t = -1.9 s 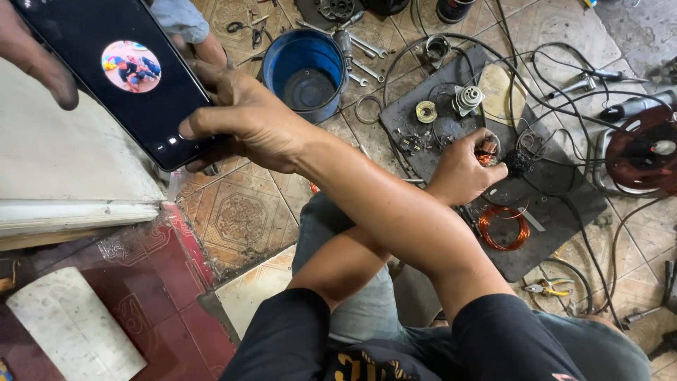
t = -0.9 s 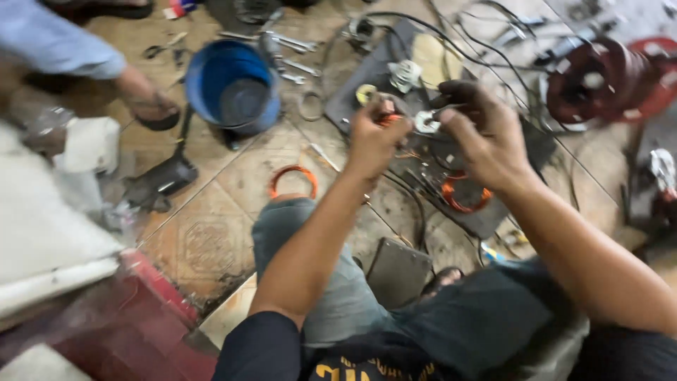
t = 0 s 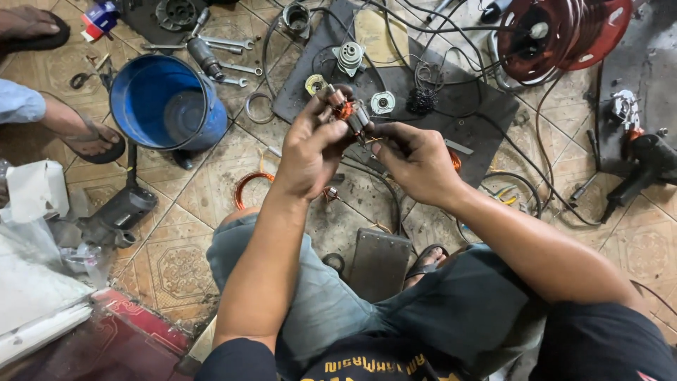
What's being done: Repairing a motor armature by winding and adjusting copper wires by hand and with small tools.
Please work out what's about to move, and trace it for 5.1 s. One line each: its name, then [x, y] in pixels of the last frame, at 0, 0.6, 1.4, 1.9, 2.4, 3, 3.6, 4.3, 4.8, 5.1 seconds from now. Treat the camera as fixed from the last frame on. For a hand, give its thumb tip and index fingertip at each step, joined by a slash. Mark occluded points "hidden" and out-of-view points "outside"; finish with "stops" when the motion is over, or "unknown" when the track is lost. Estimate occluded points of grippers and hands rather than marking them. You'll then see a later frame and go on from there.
motor armature with copper windings: [350, 112] [374, 143] [376, 148] [349, 139] [340, 140] [315, 130] [345, 130] [327, 119] [305, 116] [312, 119]
left hand: [342, 127]/[344, 91] [389, 173]/[383, 128] [395, 171]/[394, 139] [346, 131]/[346, 119] [347, 137]/[349, 130] [316, 130]/[316, 116] [347, 119]/[345, 112] [324, 108]/[318, 100] [299, 109]/[297, 95] [307, 108]/[304, 96]
right hand: [380, 147]/[371, 137] [396, 149]/[386, 147] [400, 156]/[390, 159] [379, 172]/[364, 163] [377, 175]/[361, 169] [403, 319]/[320, 314] [389, 179]/[387, 149] [411, 160]/[403, 156] [396, 167]/[390, 154] [385, 179]/[383, 161]

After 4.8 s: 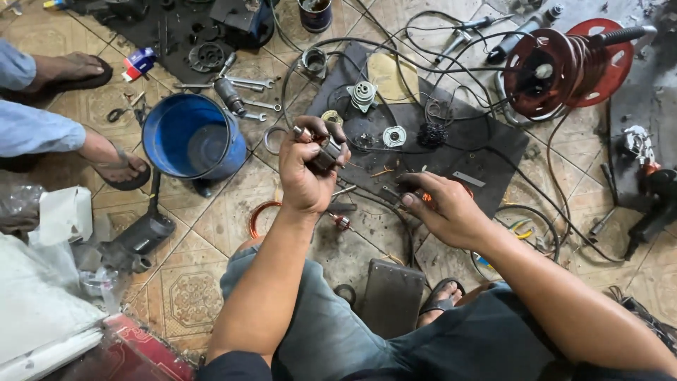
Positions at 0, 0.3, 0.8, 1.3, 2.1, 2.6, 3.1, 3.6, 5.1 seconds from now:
motor armature with copper windings: [324, 151] [330, 153] [338, 152] [341, 154] [344, 153] [345, 153] [345, 152] [345, 152] [350, 151]
left hand: [318, 145]/[317, 132] [325, 144]/[323, 134] [335, 144]/[329, 136] [338, 144]/[333, 137] [343, 146]/[338, 139] [344, 147]/[340, 140] stops
right hand: [407, 197]/[401, 185] [397, 209]/[394, 191] stops

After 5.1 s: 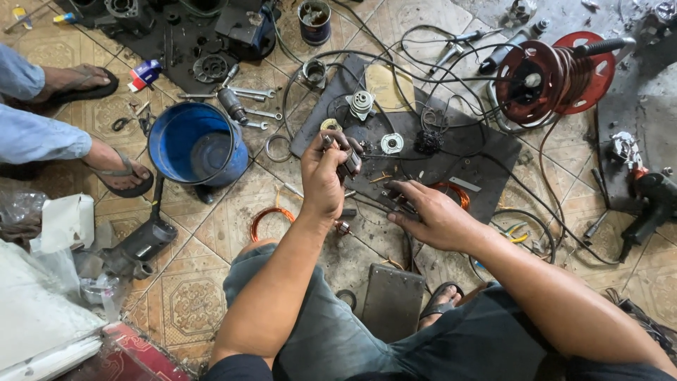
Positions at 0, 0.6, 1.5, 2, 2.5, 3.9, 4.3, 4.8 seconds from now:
motor armature with copper windings: [346, 159] [348, 159] [354, 159] [355, 158] [355, 159] [356, 158] [363, 164] [345, 164]
left hand: [344, 152]/[340, 147] [347, 154]/[342, 148] [357, 155]/[355, 151] [356, 155]/[354, 150] [357, 156]/[354, 150] [361, 156]/[358, 150] [369, 161]/[368, 152] [344, 152]/[341, 147]
right hand: [392, 219]/[389, 186] [394, 217]/[391, 187] [395, 217]/[392, 186] [395, 216]/[392, 186] [396, 217]/[393, 187] [393, 217]/[389, 185] [376, 199]/[375, 185] [381, 191]/[365, 179]

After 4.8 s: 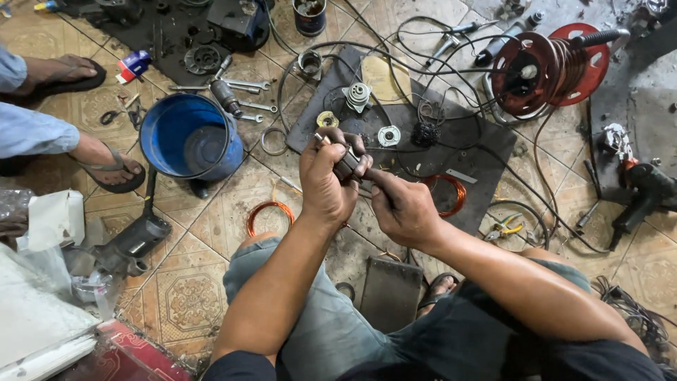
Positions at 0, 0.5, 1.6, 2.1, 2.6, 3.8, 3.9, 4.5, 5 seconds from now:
motor armature with copper windings: [343, 160] [346, 157] [381, 146] [389, 148] [390, 158] [389, 165] [390, 165] [391, 166] [394, 172]
left hand: [343, 147]/[339, 141] [342, 140]/[345, 132] [384, 167]/[375, 124] [402, 175]/[393, 128] [405, 179]/[398, 142] [397, 179]/[410, 156] [397, 179]/[411, 156] [397, 181]/[415, 157] [398, 188]/[416, 161]
right hand: [379, 187]/[363, 175] [379, 191]/[368, 177] [413, 178]/[400, 172] [414, 180]/[402, 174] [418, 180]/[408, 171] [417, 190]/[412, 185] stops

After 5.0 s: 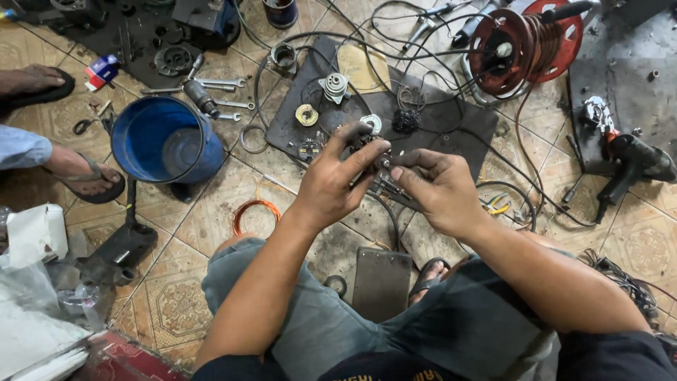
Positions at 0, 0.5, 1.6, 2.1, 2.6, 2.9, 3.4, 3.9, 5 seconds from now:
motor armature with copper windings: [369, 156] [371, 161] [378, 193] [387, 209] [406, 218] [431, 207] [432, 219] [420, 224] [385, 177]
left hand: [375, 172]/[389, 142] [373, 182]/[385, 141] [383, 209]/[400, 192] [421, 254]/[407, 210] [453, 251]/[427, 221] [439, 201]/[433, 209] [424, 214]/[416, 232] [398, 228]/[392, 246] [350, 175]/[362, 169]
right hand: [395, 169]/[391, 169] [383, 173]/[382, 173] [406, 189]/[440, 204] [418, 200]/[455, 216] [436, 208]/[465, 222] [449, 203]/[476, 221] [450, 219]/[474, 242] [452, 245]/[482, 269] [413, 195]/[439, 214]

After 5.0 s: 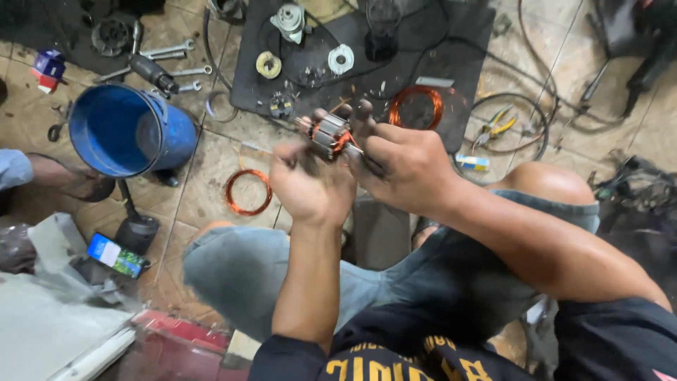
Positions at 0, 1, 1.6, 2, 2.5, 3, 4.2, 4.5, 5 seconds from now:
motor armature with copper windings: [330, 135] [348, 166] [384, 196] [374, 180] [342, 142] [355, 148] [351, 198] [347, 207] [349, 214]
left hand: [290, 141]/[302, 132] [321, 191]/[337, 138] [386, 228]/[339, 174] [383, 213]/[359, 155] [357, 176]/[340, 121] [362, 166]/[352, 118] [360, 213]/[375, 192] [354, 219]/[371, 202] [388, 230]/[362, 203]
right hand: [355, 155]/[386, 171] [384, 209]/[400, 202] [385, 197]/[412, 184] [378, 196]/[415, 189] [387, 181]/[398, 184] [388, 159]/[427, 170] [377, 197]/[433, 210] [384, 195]/[437, 211] [387, 194]/[427, 207]

